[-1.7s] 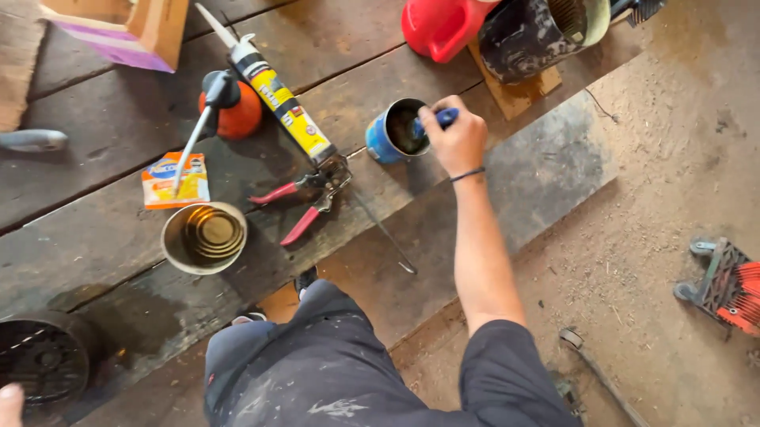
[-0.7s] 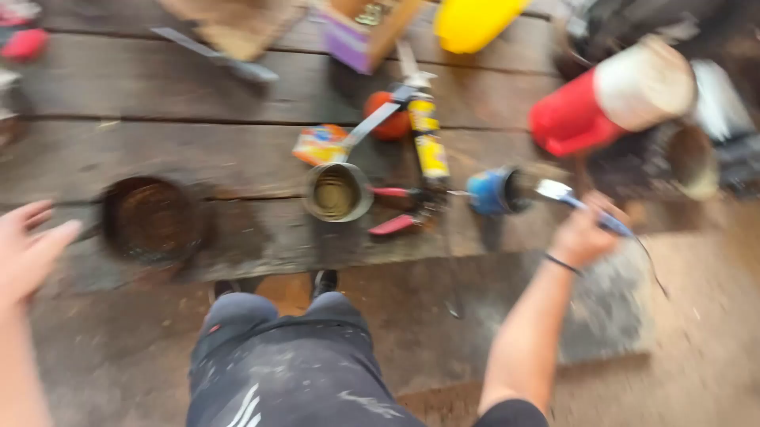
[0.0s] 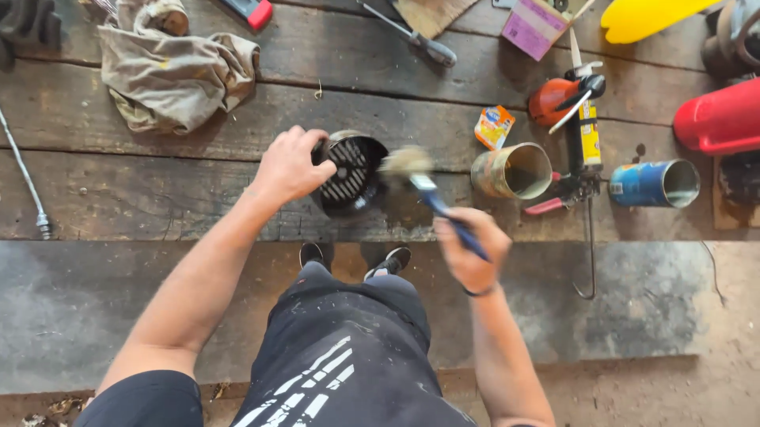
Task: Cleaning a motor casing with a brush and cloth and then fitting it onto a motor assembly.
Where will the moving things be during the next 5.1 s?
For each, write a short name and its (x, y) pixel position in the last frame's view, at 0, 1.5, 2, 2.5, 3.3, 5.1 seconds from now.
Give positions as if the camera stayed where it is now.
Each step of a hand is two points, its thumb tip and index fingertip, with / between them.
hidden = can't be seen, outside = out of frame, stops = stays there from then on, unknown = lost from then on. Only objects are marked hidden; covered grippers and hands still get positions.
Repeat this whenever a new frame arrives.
blue-handled paintbrush: (432, 197) (399, 211) (384, 234) (394, 235) (372, 244) (378, 211)
round black slotted motor casing: (349, 173) (378, 196) (377, 199) (378, 201) (369, 197) (350, 202)
left hand: (330, 166)/(325, 141) (379, 196)/(374, 157) (384, 195)/(391, 157) (376, 194)/(391, 158) (373, 192)/(387, 159) (333, 211)/(341, 163)
right hand: (447, 221)/(453, 216) (405, 240)/(395, 231) (387, 241)/(385, 239) (386, 239)/(386, 235) (368, 243)/(369, 247) (376, 227)/(374, 217)

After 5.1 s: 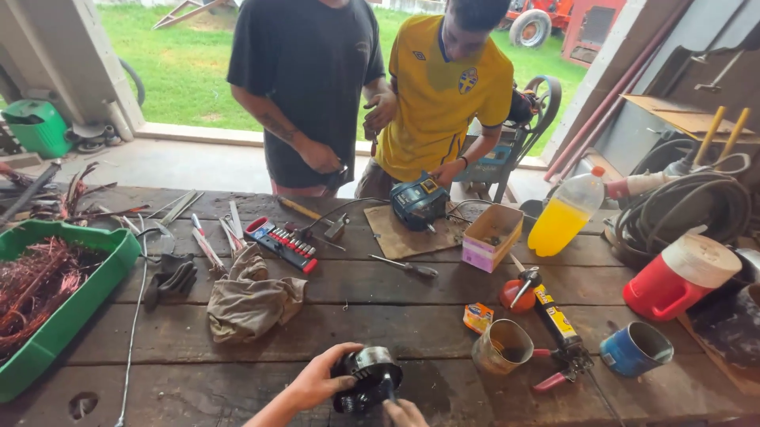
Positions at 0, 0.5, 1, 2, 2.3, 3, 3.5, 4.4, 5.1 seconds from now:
blue-handled paintbrush: (391, 393) (408, 405) (383, 401) (395, 405) (382, 409) (418, 397) (407, 401) (454, 405) (686, 341)
round black slotted motor casing: (366, 378) (374, 367) (380, 361) (384, 364) (384, 366) (399, 366) (406, 361) (415, 367) (417, 359)
left hand: (352, 383)/(358, 342) (365, 375)/(369, 337) (368, 373)/(371, 337) (367, 382)/(374, 347) (368, 384)/(375, 348) (393, 369)/(402, 339) (405, 369)/(417, 337) (438, 370)/(438, 350) (410, 351)/(390, 317)
right hand: (390, 411)/(387, 398) (399, 403)/(396, 395) (384, 407)/(383, 402) (391, 415)/(391, 416) (392, 412)/(392, 413) (414, 418)/(411, 410) (406, 412)/(406, 411) (454, 418)/(455, 417) (683, 332)/(686, 338)

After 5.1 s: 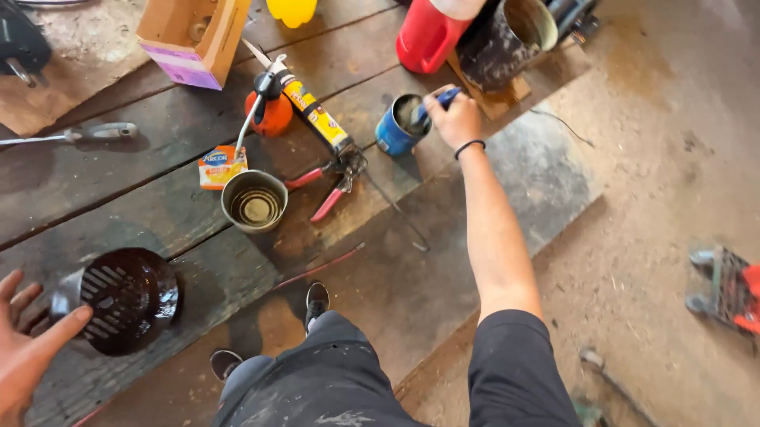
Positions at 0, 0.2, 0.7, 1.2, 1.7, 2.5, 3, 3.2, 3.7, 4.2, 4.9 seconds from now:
blue-handled paintbrush: (432, 106) (422, 95) (446, 92) (357, 223) (121, 357) (124, 353) (146, 331) (150, 315) (249, 323) (196, 359) (135, 376)
round black slotted motor casing: (116, 301) (108, 296) (122, 316) (101, 318) (122, 308) (140, 286) (147, 279) (146, 281) (119, 315) (143, 370) (126, 342)
left hand: (86, 308)/(22, 275) (107, 324)/(55, 308) (130, 302)/(55, 273) (88, 319)/(41, 286) (102, 331)/(86, 284) (132, 284)/(119, 246) (149, 276)/(139, 243) (153, 277)/(143, 245) (89, 365)/(73, 315) (165, 404)/(164, 393) (173, 398)/(147, 382)
right hand: (428, 97)/(433, 100) (409, 101)/(416, 102) (451, 83)/(460, 89) (388, 212)/(400, 212) (146, 347)/(152, 346) (153, 337)/(157, 335) (175, 320)/(178, 318) (179, 317)/(178, 322) (280, 306)/(283, 302) (223, 325)/(227, 323) (172, 351)/(172, 349)

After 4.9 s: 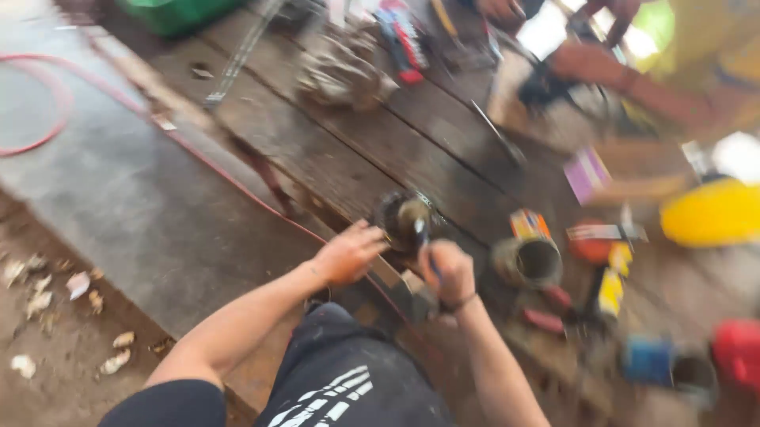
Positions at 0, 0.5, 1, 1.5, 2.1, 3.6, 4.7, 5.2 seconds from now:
blue-handled paintbrush: (423, 240) (502, 329) (705, 412) (694, 373) stops
dirty grey-beige rag: (344, 65) (344, 65) (344, 65) (359, 69) (422, 127) (404, 244) (416, 218) (411, 228)
left hand: (371, 266)/(386, 246) (390, 253)/(423, 211) (376, 189)/(398, 175) (345, 89)/(349, 73) (377, 119)/(398, 119) (438, 203)/(430, 203) (434, 205)/(444, 191) (428, 215)/(436, 197)
right hand: (423, 254)/(425, 253) (523, 338)/(515, 342) (738, 405)/(730, 420) (699, 365)/(688, 370) (414, 158)/(428, 130) (442, 199)/(443, 219) (431, 220)/(458, 216) (451, 208)/(445, 234)

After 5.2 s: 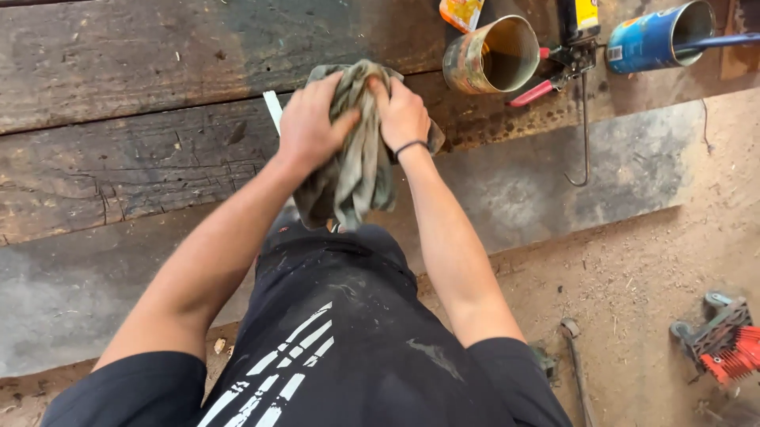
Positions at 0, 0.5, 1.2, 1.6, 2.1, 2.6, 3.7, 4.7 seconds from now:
round black slotted motor casing: (356, 147) (356, 147) (356, 147) (356, 147) (356, 147) (356, 147) hidden (347, 161)
dirty grey-beige rag: (354, 145) (337, 116) (258, 222) (290, 207) (292, 205) (386, 248) (340, 89) (332, 71)
left hand: (356, 111)/(342, 75) (324, 71)/(341, 40) (275, 292)/(285, 235) (349, 270)/(338, 219) (324, 266)/(318, 271) (290, 278)/(275, 266) (348, 80)/(337, 40) (336, 98)/(337, 86)
right hand: (372, 76)/(386, 104) (399, 108)/(409, 72) (297, 306)/(270, 274) (356, 167)/(340, 163) (338, 314)/(301, 232) (426, 273)/(426, 224) (341, 102)/(366, 45) (335, 121)/(360, 93)

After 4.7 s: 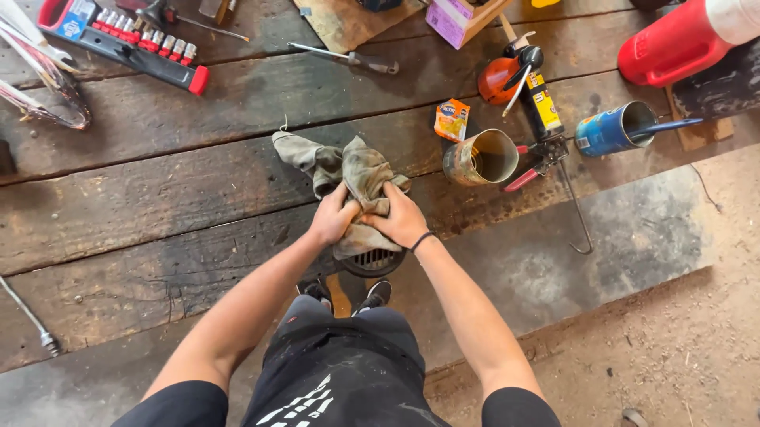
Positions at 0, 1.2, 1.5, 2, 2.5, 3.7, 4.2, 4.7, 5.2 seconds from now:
round black slotted motor casing: (370, 251) hidden hidden hidden (373, 225) (370, 232) (356, 222) (360, 237) (370, 229)
dirty grey-beige rag: (354, 184) (359, 209) (357, 204) (359, 200) (358, 168) (432, 227) (397, 222) (393, 219) (424, 236)
left hand: (359, 203)/(359, 194) (341, 267)/(347, 211) (339, 265)/(355, 215) (358, 235)/(357, 219) (348, 180)/(344, 174) (384, 267)/(341, 229) (376, 267)/(339, 226) (383, 264)/(337, 226) (397, 271)/(387, 210)
right hand: (358, 220)/(377, 196) (397, 263)/(397, 224) (364, 263)/(389, 235) (379, 239)/(387, 216) (390, 194)/(394, 188) (435, 257)/(436, 208) (364, 256)/(361, 226) (361, 209)/(363, 187) (414, 198)/(427, 185)

